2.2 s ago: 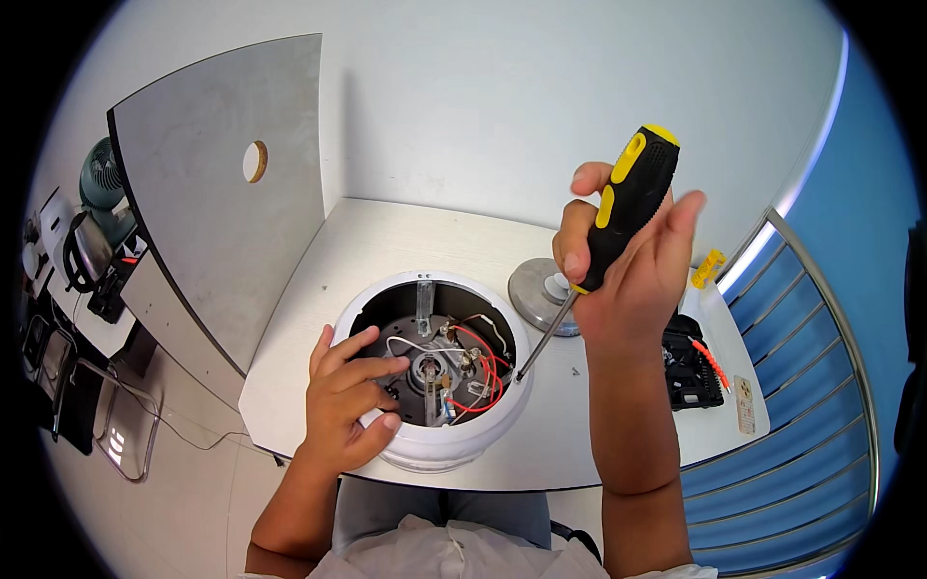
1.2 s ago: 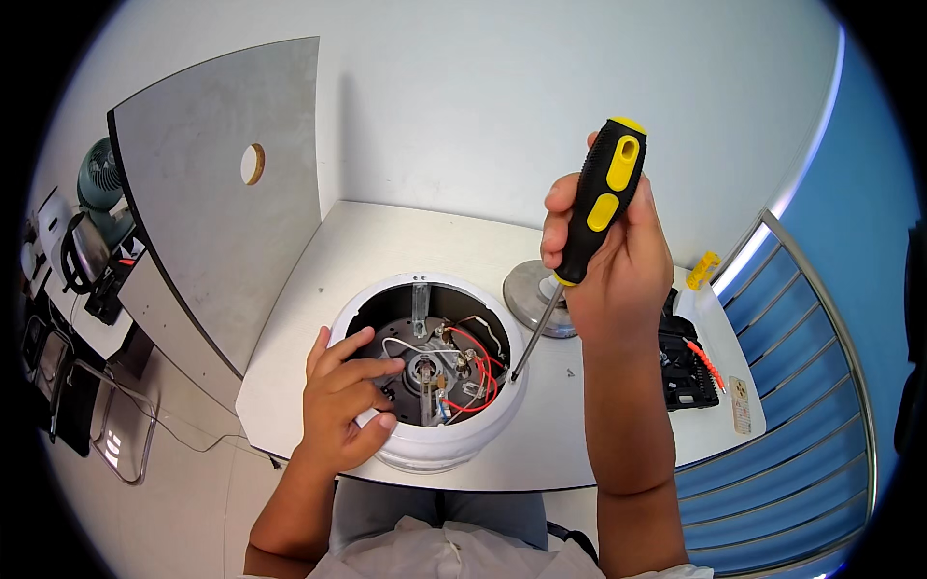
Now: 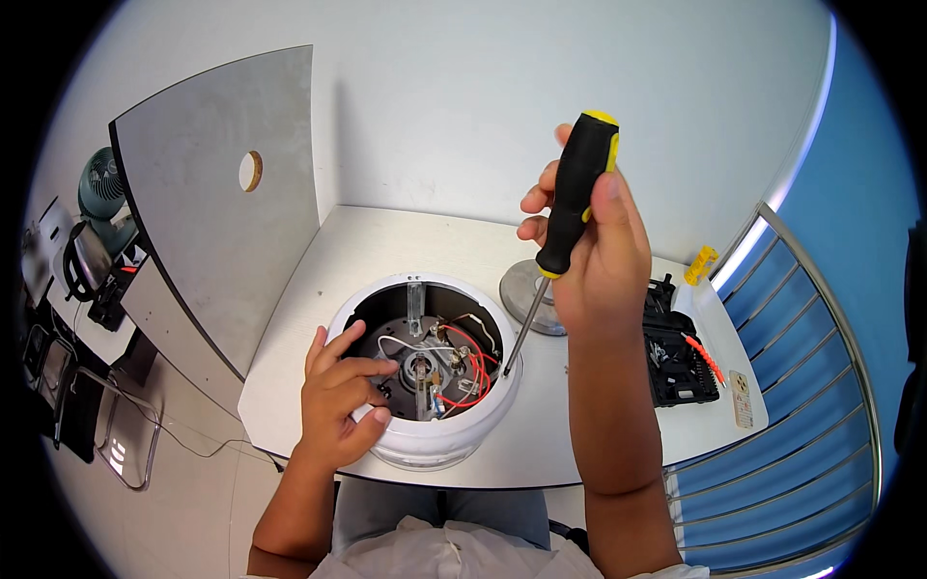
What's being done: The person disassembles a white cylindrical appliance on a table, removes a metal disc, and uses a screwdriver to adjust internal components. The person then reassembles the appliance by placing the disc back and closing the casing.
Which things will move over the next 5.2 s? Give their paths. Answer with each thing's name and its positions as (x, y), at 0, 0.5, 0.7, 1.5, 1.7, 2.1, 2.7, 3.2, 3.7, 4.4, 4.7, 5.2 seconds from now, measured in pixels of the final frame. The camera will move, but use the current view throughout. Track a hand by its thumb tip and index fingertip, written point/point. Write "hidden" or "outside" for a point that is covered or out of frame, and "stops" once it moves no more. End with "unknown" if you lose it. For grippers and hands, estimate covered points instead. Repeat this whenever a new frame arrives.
black and yellow screwdriver: (562, 237) (562, 238) (576, 242) (575, 243) (581, 240) (597, 220) (599, 219) (625, 296) (405, 256) (382, 249) (384, 252) (332, 245)
small metal screw: (505, 375) (505, 375) (505, 375) (505, 375) (505, 375) (513, 366) (456, 361) hidden hidden (297, 302) stops
right hand: (614, 165)/(573, 146) (629, 160)/(587, 130) (663, 174)/(595, 141) (593, 174)/(601, 149) (639, 178)/(595, 148) (664, 157)/(612, 122) (691, 167)/(642, 110) (708, 253)/(679, 195) (528, 149)/(428, 108) (482, 129)/(380, 121) (486, 133)/(382, 124) (363, 119)/(331, 127)

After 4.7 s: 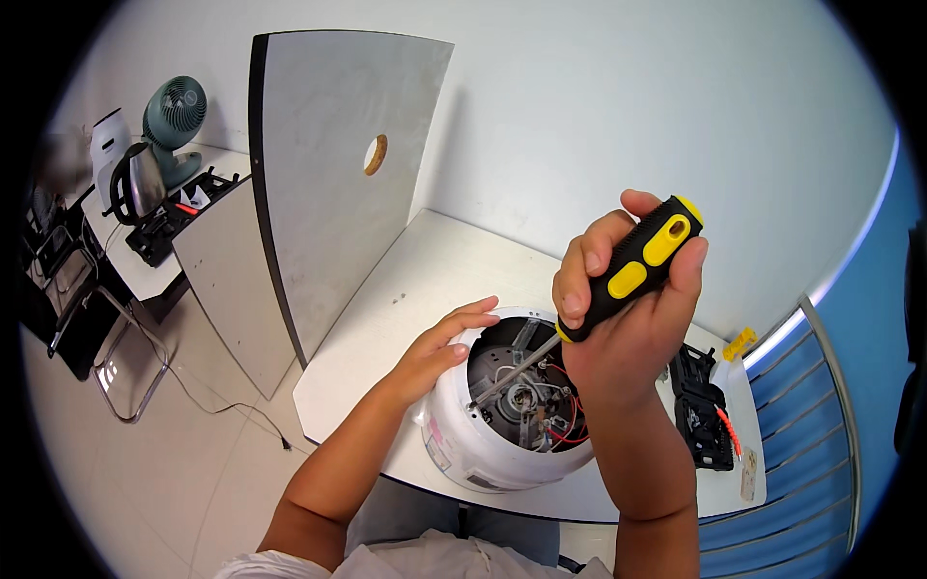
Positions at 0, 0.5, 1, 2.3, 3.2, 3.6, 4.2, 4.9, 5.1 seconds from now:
black and yellow screwdriver: (597, 304) (557, 286) (575, 293) (546, 282) (563, 287) (558, 283) (570, 282) (574, 284) (557, 275)
right hand: (707, 240)/(627, 193) (647, 197)/(571, 169) (685, 222)/(603, 144) (625, 206)/(569, 174) (634, 226)/(572, 177) (648, 220)/(586, 180) (645, 211)/(601, 195) (656, 222)/(577, 198) (641, 208)/(574, 173)

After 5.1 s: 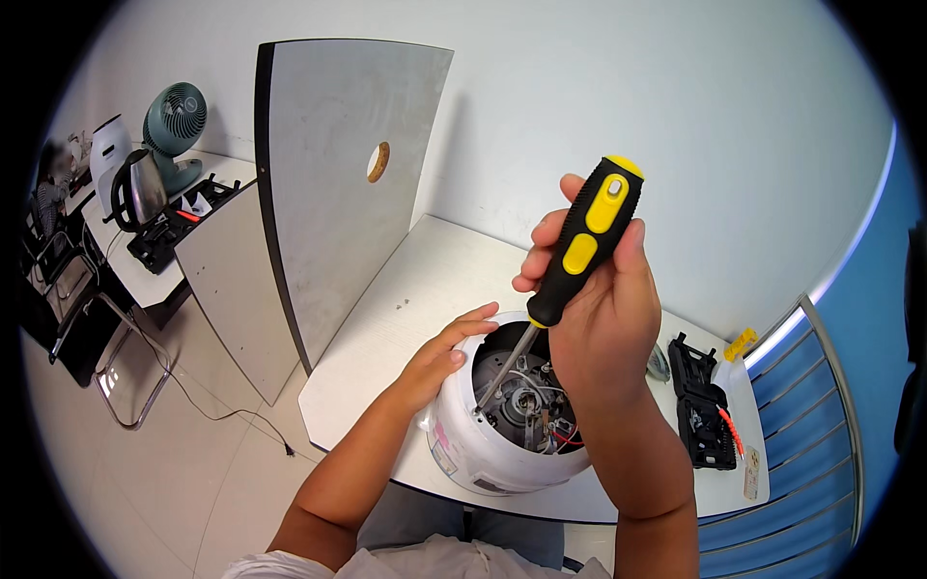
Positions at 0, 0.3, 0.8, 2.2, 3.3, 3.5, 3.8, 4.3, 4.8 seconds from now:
black and yellow screwdriver: (562, 281) (575, 285) (584, 290) (584, 295) (557, 293) (546, 289) (574, 295) (582, 293) (599, 279)
right hand: (643, 214)/(577, 181) (677, 222)/(585, 192) (684, 224)/(596, 184) (673, 219)/(609, 161) (599, 218)/(570, 177) (611, 213)/(586, 160) (661, 214)/(606, 171) (679, 224)/(609, 184) (682, 218)/(630, 166)

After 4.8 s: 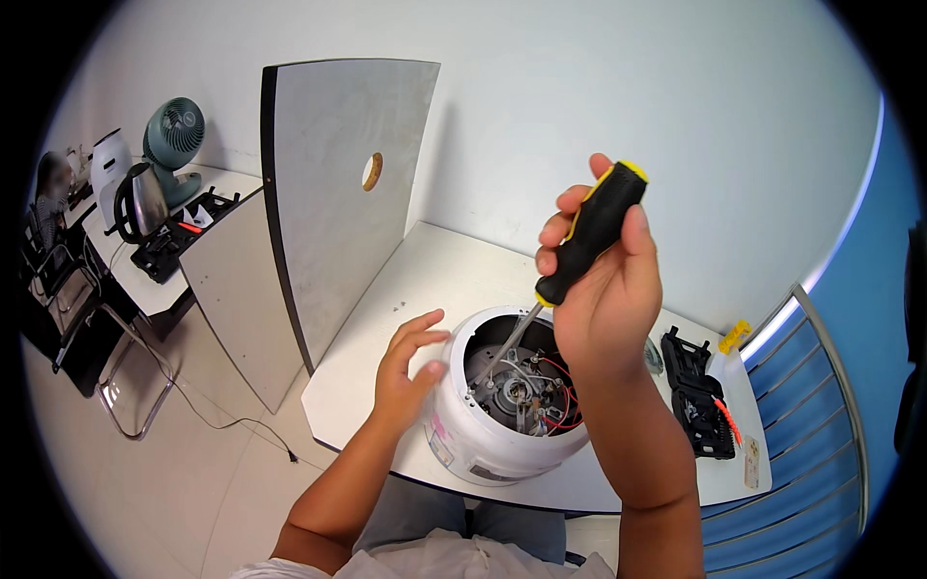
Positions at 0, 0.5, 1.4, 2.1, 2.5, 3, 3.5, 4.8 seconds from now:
black and yellow screwdriver: (568, 266) (618, 282) (613, 302) (620, 304) (618, 307) (619, 306) (665, 299) (657, 302)
small metal screw: (475, 386) (470, 382) (501, 375) (494, 386) (509, 369) (509, 368) (488, 379) (496, 382)
left hand: (446, 363)/(449, 334) (463, 381)/(462, 373) (511, 377)/(524, 375) (503, 391)/(515, 389) (515, 374)/(528, 372) (519, 374)/(530, 370) (492, 383)/(508, 383) (502, 384)/(518, 383)
right hand: (639, 206)/(592, 164) (707, 236)/(662, 179) (693, 250)/(650, 196) (703, 255)/(661, 198) (701, 258)/(661, 201) (703, 257)/(664, 201) (746, 262)/(721, 202) (739, 266)/(714, 209)

